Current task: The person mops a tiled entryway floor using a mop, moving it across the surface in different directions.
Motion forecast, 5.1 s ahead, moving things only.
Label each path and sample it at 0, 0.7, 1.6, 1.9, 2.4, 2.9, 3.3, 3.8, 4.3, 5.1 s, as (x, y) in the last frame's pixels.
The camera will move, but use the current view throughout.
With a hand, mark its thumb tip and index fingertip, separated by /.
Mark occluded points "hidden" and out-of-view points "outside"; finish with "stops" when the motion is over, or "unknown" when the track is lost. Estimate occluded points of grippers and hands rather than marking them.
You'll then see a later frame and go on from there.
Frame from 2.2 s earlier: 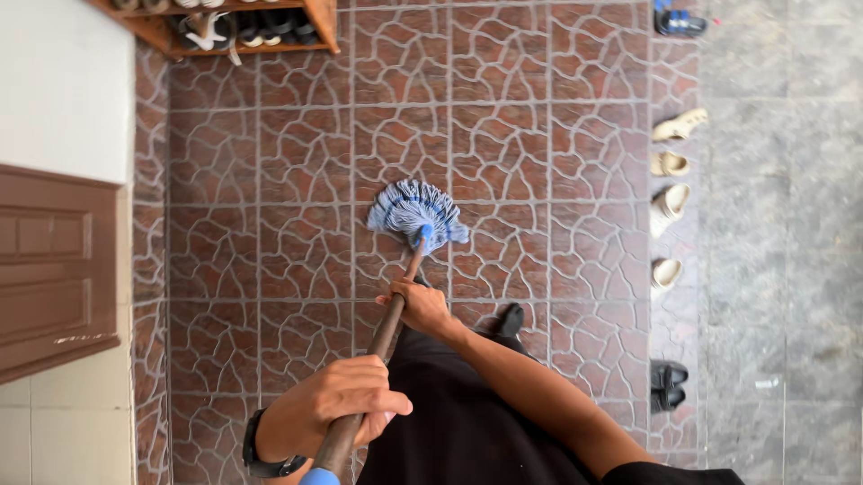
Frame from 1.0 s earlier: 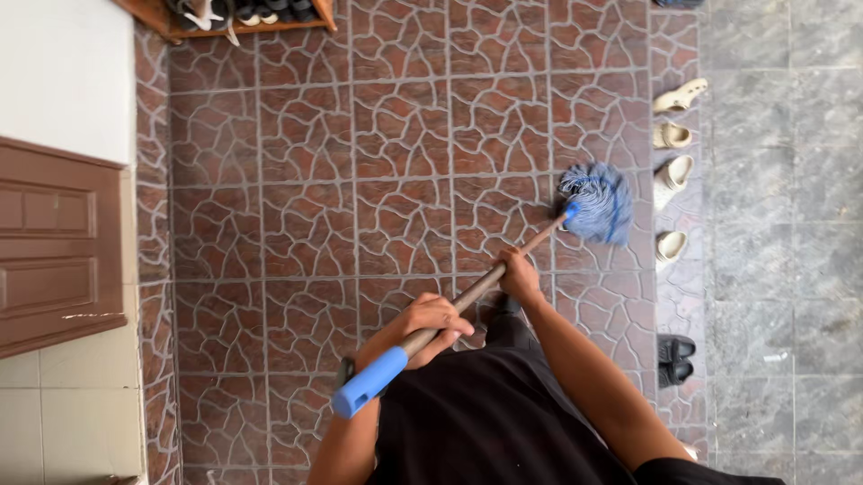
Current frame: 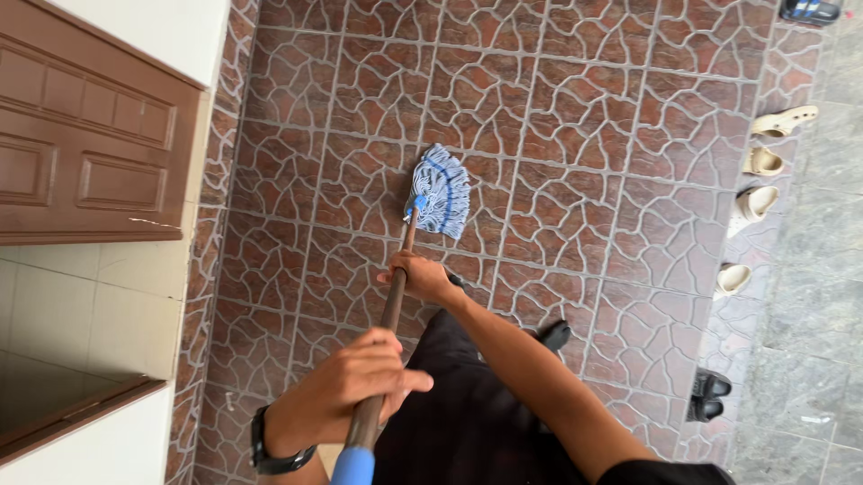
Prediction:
blue string mop with brown handle: (406, 249) (574, 313) (530, 335) (416, 337) (329, 360) (448, 405) (576, 405) (596, 397) (420, 406) (330, 430)
left hand: (398, 399)/(427, 385) (537, 442)/(560, 453) (462, 452)/(472, 457) (321, 482)/(329, 484) outside outside outside outside outside outside
right hand: (380, 280)/(396, 274) (522, 308)/(532, 304) (503, 324)/(513, 324) (399, 331)/(407, 327) (318, 366)/(336, 356) (414, 390)/(429, 381) (534, 374)/(543, 370) (573, 363)/(587, 367) (408, 388)/(414, 379) (316, 417)/(337, 406)

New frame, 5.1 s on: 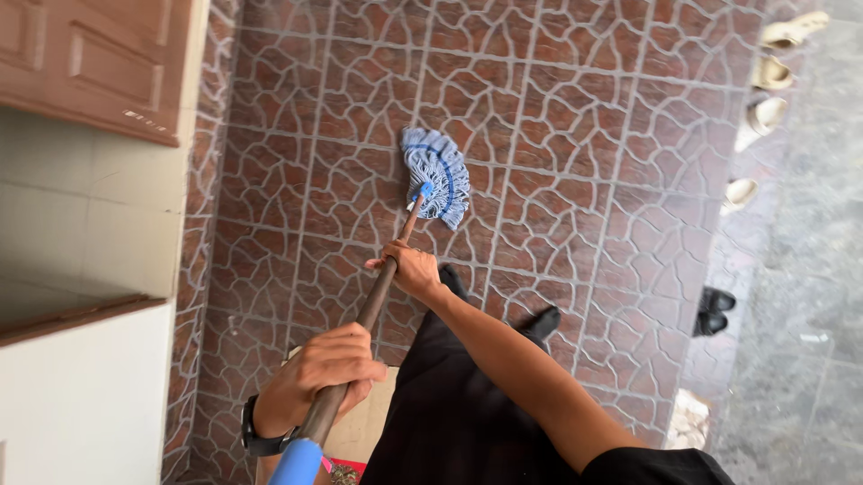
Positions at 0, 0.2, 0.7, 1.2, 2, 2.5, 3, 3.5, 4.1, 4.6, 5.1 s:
blue string mop with brown handle: (401, 242) (451, 259) (590, 265) (638, 284) (406, 265) (421, 283) (538, 306) (628, 317) (586, 330) (404, 351) (311, 389)
left hand: (369, 378)/(377, 375) (402, 385)/(411, 385) (553, 348)/(560, 347) (606, 340)/(615, 343) (378, 392)/(386, 390) (382, 424)/(395, 425) (486, 429)/(499, 436) (584, 408)/(589, 413) (528, 420)/(534, 425) (288, 482)/outside outside
right hand: (370, 266)/(388, 262) (410, 275)/(429, 272) (542, 261)/(556, 265) (600, 275)/(615, 280) (369, 283)/(384, 279) (384, 304)/(401, 300) (482, 312)/(496, 312) (573, 310)/(585, 309) (546, 314)/(557, 318) (385, 339)/(390, 337) (300, 382)/(320, 372)

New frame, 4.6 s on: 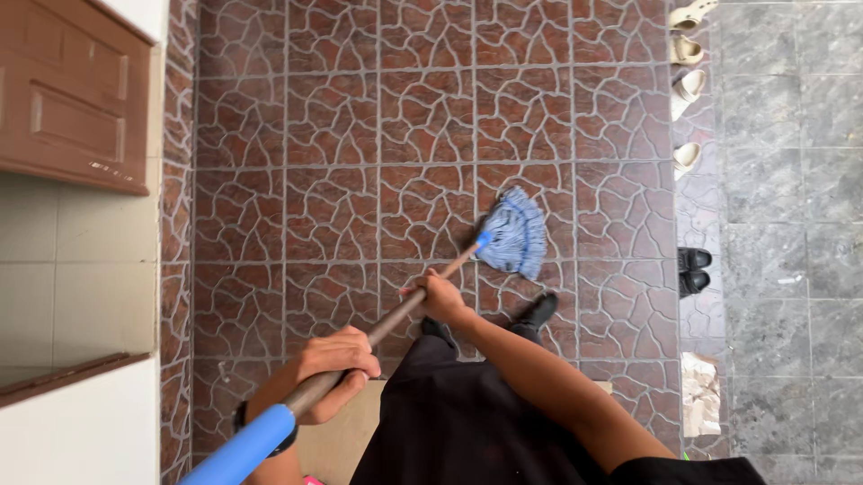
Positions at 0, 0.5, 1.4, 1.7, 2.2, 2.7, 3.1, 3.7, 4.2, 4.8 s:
blue string mop with brown handle: (437, 279) (355, 322) (606, 342) (633, 343) (507, 361) (324, 405) (300, 439) (462, 447) (585, 433) (437, 444)
left hand: (362, 373)/(369, 373) (348, 469)/(350, 465) (577, 466)/(589, 471) (605, 420)/(616, 424) (445, 470)/(452, 473) outside outside outside outside outside
right hand: (409, 296)/(414, 293) (335, 343)/(351, 335) (552, 335)/(562, 333) (596, 324)/(603, 322) (485, 350)/(488, 345) (319, 397)/(321, 393) (283, 438)/(308, 431) (428, 427)/(445, 425) (557, 405)/(571, 411) (423, 414)/(428, 413)

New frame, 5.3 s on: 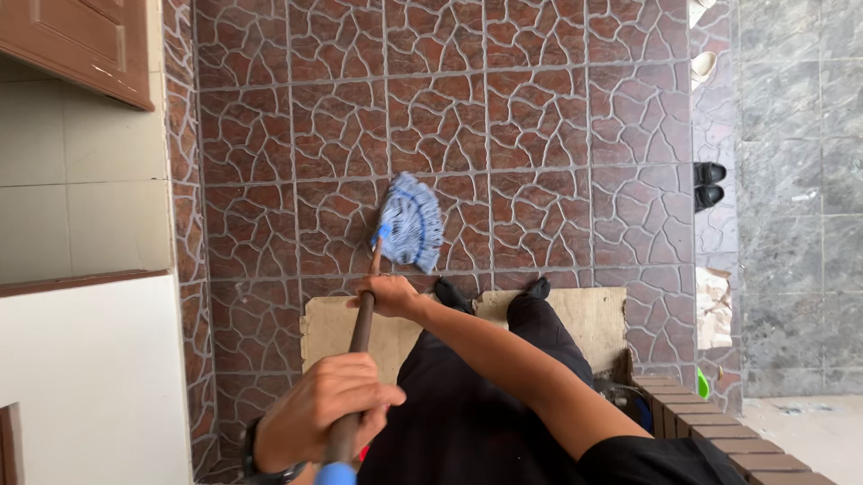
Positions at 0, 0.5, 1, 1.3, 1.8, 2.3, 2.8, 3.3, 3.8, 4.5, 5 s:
blue string mop with brown handle: (372, 276) (469, 251) (611, 195) (651, 189) (511, 153) (402, 115) (473, 67) (578, 39) (604, 24) outside outside
left hand: (376, 414)/(387, 405) (471, 380)/(489, 375) (584, 266)/(592, 264) (608, 237)/(621, 237) (452, 185)/(463, 182) (404, 162)/(414, 152) (467, 90)/(484, 79) (557, 29)/(566, 24) (568, 15)/(575, 10) outside outside
right hand: (349, 306)/(367, 302) (427, 283)/(440, 282) (557, 232)/(557, 225) (607, 212)/(608, 207) (480, 181)/(487, 185) (375, 161)/(389, 167) (435, 125)/(443, 129) (535, 96)/(534, 95) (582, 76)/(593, 53) (396, 56)/(397, 52) (338, 50)/(342, 51)

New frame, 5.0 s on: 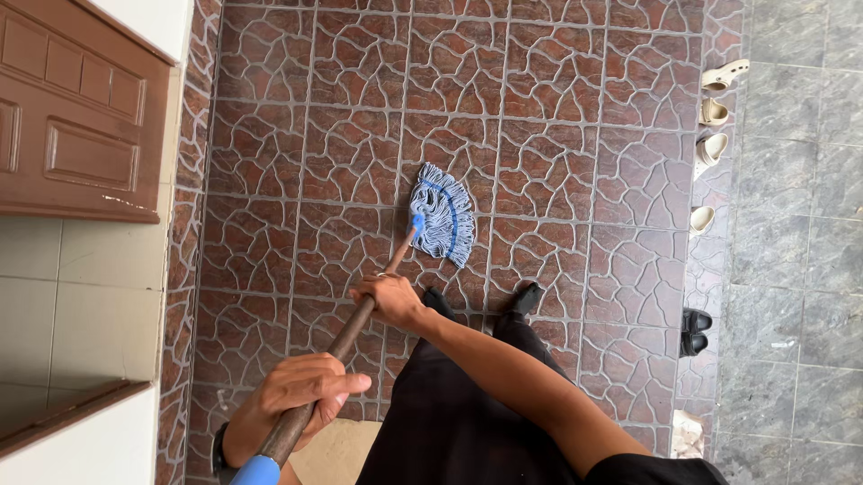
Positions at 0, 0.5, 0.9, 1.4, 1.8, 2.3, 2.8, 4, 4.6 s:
blue string mop with brown handle: (386, 273) (506, 272) (602, 254) (558, 226) (464, 191) (366, 162) (426, 184) (543, 122) (388, 69)
left hand: (349, 387)/(365, 376) (464, 374)/(480, 375) (576, 299)/(584, 297) (521, 252)/(528, 250) (397, 217)/(403, 217) (322, 218)/(334, 211) (381, 250)/(391, 246) (507, 107)/(501, 87) (327, 60)/(337, 48)
right hand: (354, 301)/(360, 297) (468, 300)/(460, 291) (568, 268)/(569, 263) (534, 233)/(536, 230) (442, 217)/(443, 211) (340, 202)/(354, 209) (383, 227)/(395, 232) (519, 165)/(520, 162) (368, 119)/(379, 128)

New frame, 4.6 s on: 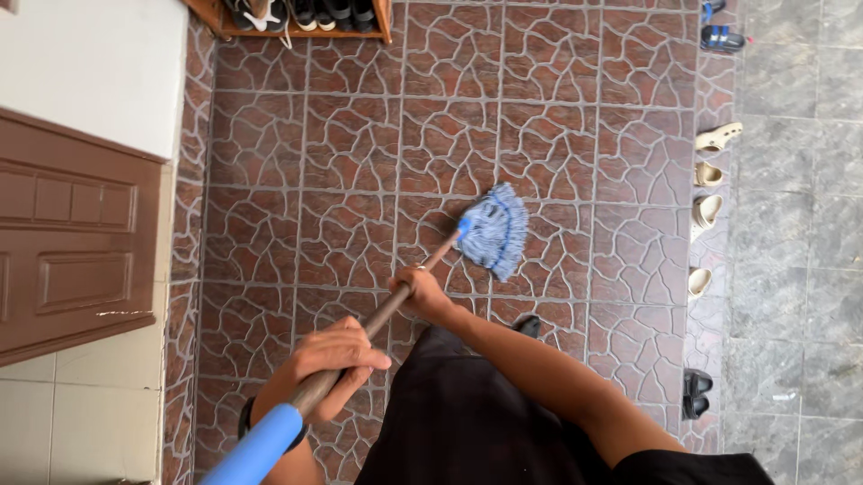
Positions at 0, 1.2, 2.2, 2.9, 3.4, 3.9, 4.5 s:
blue string mop with brown handle: (417, 276) (543, 237) (541, 197) (396, 173) (488, 168) (587, 152) (578, 132)
left hand: (371, 364)/(383, 364) (530, 309)/(541, 305) (514, 218)/(529, 212) (387, 243)/(406, 227) (462, 221)/(476, 213) (572, 163)/(581, 160) (552, 124)/(561, 120)
right hand: (389, 284)/(400, 291) (495, 270)/(495, 263) (513, 222)/(515, 218) (369, 211)/(380, 216) (455, 219)/(449, 207) (546, 192)/(545, 187) (552, 166)/(552, 159)

